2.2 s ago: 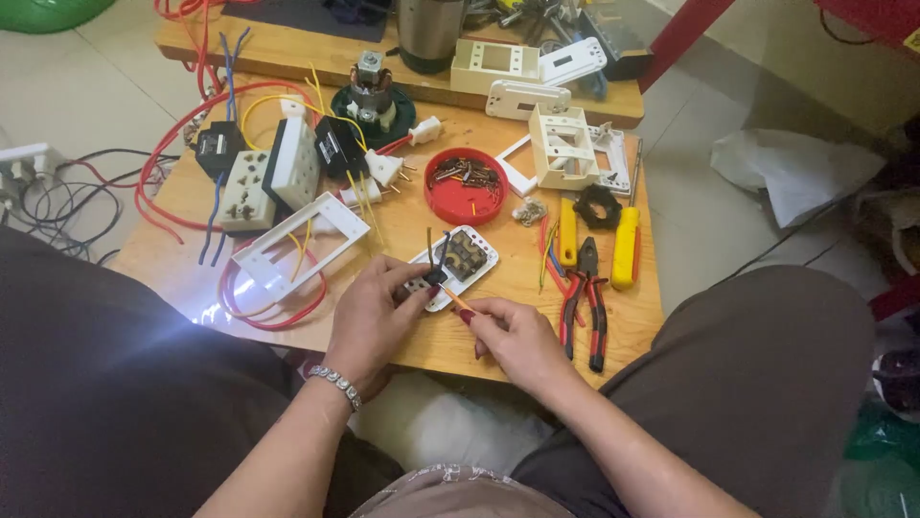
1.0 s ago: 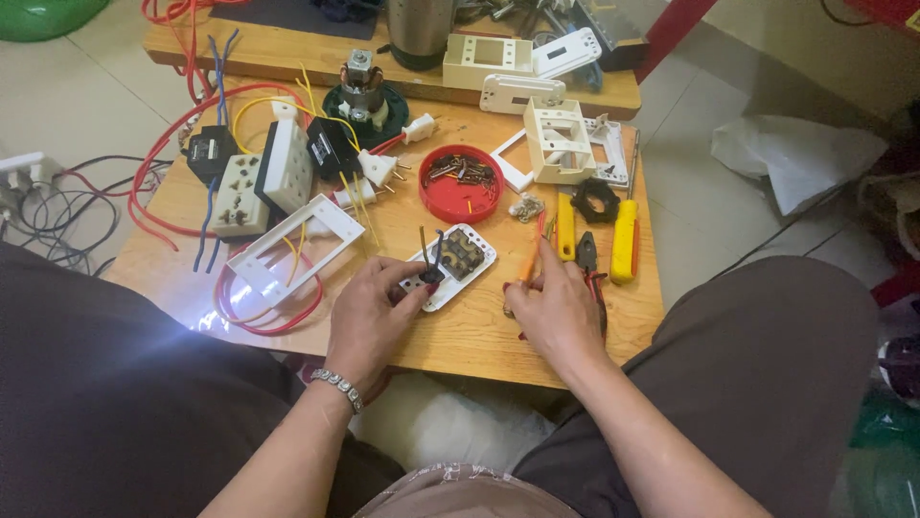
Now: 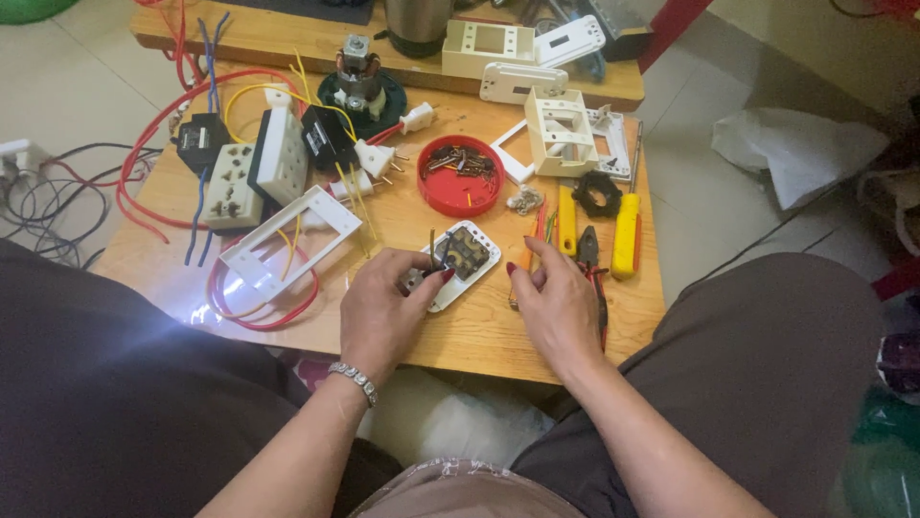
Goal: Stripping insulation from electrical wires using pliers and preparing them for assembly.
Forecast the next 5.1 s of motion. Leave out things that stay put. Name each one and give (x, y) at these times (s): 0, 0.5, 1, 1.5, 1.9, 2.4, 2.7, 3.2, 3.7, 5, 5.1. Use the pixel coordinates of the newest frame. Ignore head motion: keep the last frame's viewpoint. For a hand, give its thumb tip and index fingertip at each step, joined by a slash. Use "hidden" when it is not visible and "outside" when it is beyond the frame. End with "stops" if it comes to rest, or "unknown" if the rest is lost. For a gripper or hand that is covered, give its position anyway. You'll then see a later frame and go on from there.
orange tester screwdriver: (523, 263) (529, 235) (529, 235) (529, 235) (529, 235) (529, 235) (529, 235) (529, 235) hidden hidden hidden
white socket plate with short wires: (454, 263) (443, 267) (442, 266) (443, 267) (442, 272) (453, 258) (448, 257) (477, 244) (476, 238) (465, 257) (465, 259)
left hand: (442, 279)/(433, 271) (438, 280)/(435, 272) (438, 280)/(437, 272) (436, 280)/(433, 277) (444, 280)/(437, 271) (464, 293)/(411, 229) (455, 291)/(410, 230) (441, 248)/(438, 261) (413, 239)/(422, 254) (449, 273)/(432, 249) (449, 272)/(430, 245)
right hand: (518, 274)/(529, 247) (431, 261)/(434, 241) (444, 252)/(436, 244) (426, 263)/(432, 253) (431, 259)/(438, 239) (526, 252)/(527, 224) (524, 256)/(522, 232) (492, 269)/(505, 210) (513, 244)/(510, 237) (498, 262)/(498, 242) (496, 262)/(497, 241)

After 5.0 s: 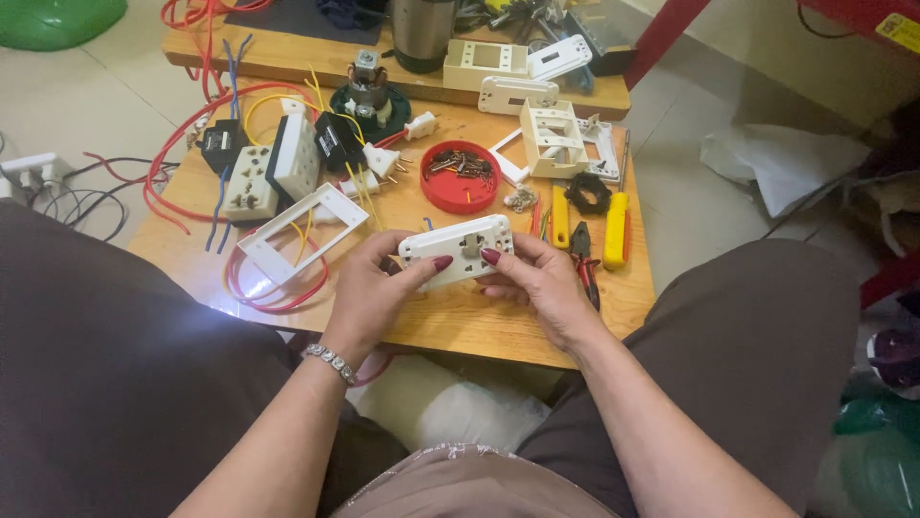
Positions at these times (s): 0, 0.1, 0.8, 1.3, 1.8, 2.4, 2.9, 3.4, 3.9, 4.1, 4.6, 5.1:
white socket plate with short wires: (457, 252) (457, 253) (462, 253) (463, 250) (460, 252) (474, 242) (474, 251) (491, 237) (526, 229) (528, 228) stops
round red lid of screws: (460, 177) (460, 177) (460, 177) (460, 177) (460, 177) (460, 177) (460, 177) (460, 177) (460, 177) (460, 177) (465, 186) (465, 220)
left hand: (442, 265)/(427, 245) (443, 264)/(425, 241) (443, 268)/(442, 245) (443, 272)/(432, 243) (436, 277)/(432, 248) (417, 272)/(416, 253) (426, 278)/(426, 263) (454, 277)/(452, 241) (471, 278)/(467, 253) (468, 279)/(467, 256) (476, 267)/(464, 212) (472, 272)/(447, 255)
right hand: (488, 256)/(489, 239) (486, 255)/(487, 238) (481, 253)/(489, 220) (464, 295)/(483, 226) (461, 295)/(480, 236) (473, 277)/(501, 225) (470, 281)/(500, 233) (485, 268)/(518, 225) (510, 254)/(553, 222) stops

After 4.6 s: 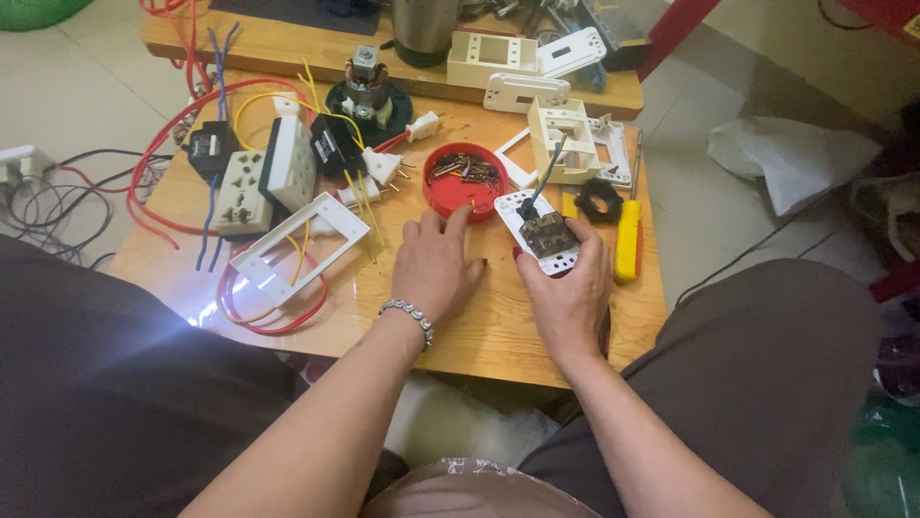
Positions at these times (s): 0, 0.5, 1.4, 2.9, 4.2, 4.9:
white socket plate with short wires: (540, 230) (541, 228) (535, 228) (495, 180) (441, 155) (441, 155)
round red lid of screws: (466, 181) (467, 221) (469, 227) (462, 224) (474, 209) (485, 211)
left hand: (478, 267)/(465, 208) (474, 275)/(448, 257) (470, 277)/(462, 269) (471, 274)/(460, 265) (473, 280)/(465, 241) (372, 264)/(345, 237)
right hand: (519, 256)/(570, 221) (522, 255)/(568, 220) (521, 256)/(563, 223) (485, 206)/(524, 170) (524, 241)/(523, 220) (533, 259)/(530, 233)

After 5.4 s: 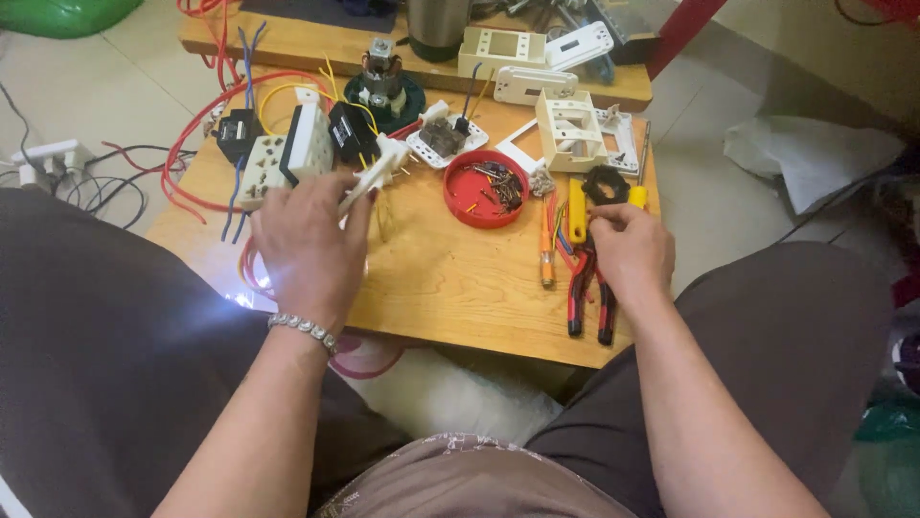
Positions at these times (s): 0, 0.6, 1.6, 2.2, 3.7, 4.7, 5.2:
white rectangular cover frame: (359, 187) (467, 279) (466, 280) (466, 280) (470, 277) (461, 271) (461, 273)
small crumpled wipe: (542, 181) (542, 181) (542, 181) (542, 183) (503, 240) (440, 256) hidden
left hand: (368, 199)/(358, 187) (451, 239)/(460, 234) (398, 218)/(399, 237) (432, 263)/(440, 249) (458, 324)/(430, 257) (454, 318)/(425, 232) (452, 313)/(421, 215)
right hand: (600, 226)/(595, 217) (577, 236)/(569, 226) (570, 234)/(562, 229) (549, 191)/(552, 177) (519, 254)/(512, 231) (451, 260)/(447, 252) (427, 271)/(419, 266)

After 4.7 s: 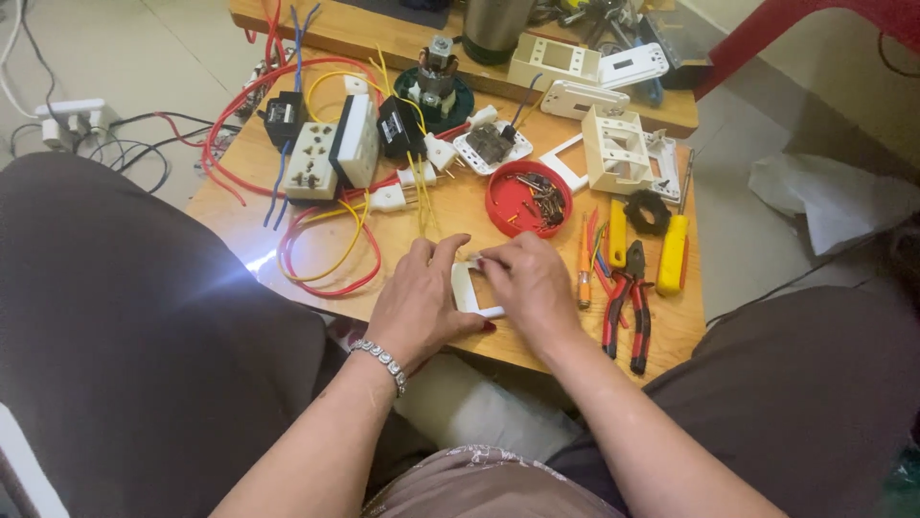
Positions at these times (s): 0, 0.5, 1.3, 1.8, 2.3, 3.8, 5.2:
white rectangular cover frame: (500, 281) (500, 283) (507, 287) (510, 290) (507, 290) (483, 263) (478, 263)
small crumpled wipe: (476, 262) hidden hidden hidden (486, 264) (536, 275) (571, 252)
left hand: (486, 326)/(464, 237) (485, 321)/(463, 219) (484, 320)/(458, 233) (491, 327)/(459, 254) (490, 328)/(462, 261) (457, 301)/(432, 227) (436, 271)/(430, 221)
right hand: (485, 267)/(481, 259) (460, 275)/(452, 269) (458, 273)/(456, 266) (464, 273)/(461, 264) (493, 266)/(491, 259) (538, 282)/(538, 284) (587, 257)/(584, 252)

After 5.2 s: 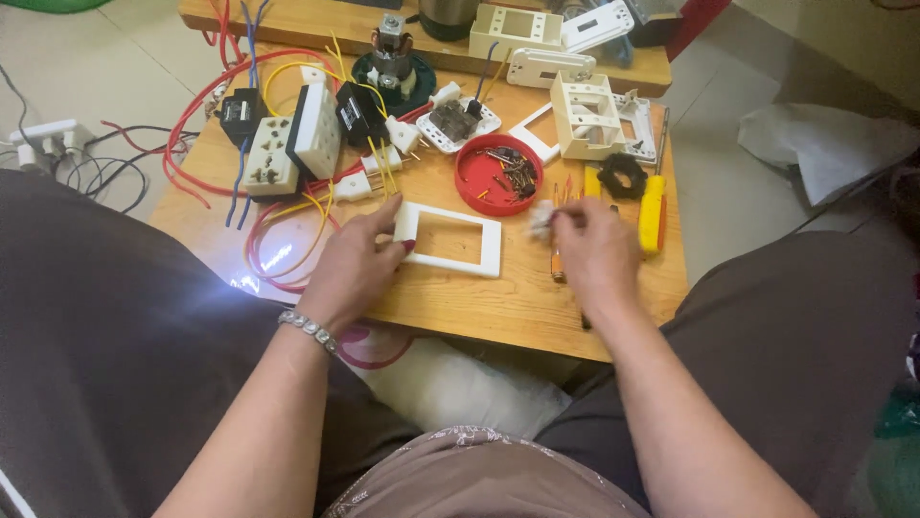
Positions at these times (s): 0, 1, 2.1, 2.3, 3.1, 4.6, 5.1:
small crumpled wipe: (542, 219) (522, 221) (482, 171) stops
short red wire: hidden hidden (559, 206) (559, 206) (547, 198) (500, 239) (474, 231)
short yellow-green wire: hidden hidden (568, 237) (568, 237) (551, 227) (524, 221) (568, 210)
left hand: (405, 250)/(396, 201) (453, 276)/(432, 202) (456, 276)/(435, 214) (452, 276)/(437, 213) (500, 249)/(507, 220) (493, 261)/(496, 233) (466, 246)/(471, 228)
right hand: (559, 223)/(557, 219) (532, 229)/(533, 221) (582, 214)/(583, 211) (570, 221)/(575, 216) (554, 234)/(556, 229) (525, 227)/(528, 222) (568, 214)/(571, 206)

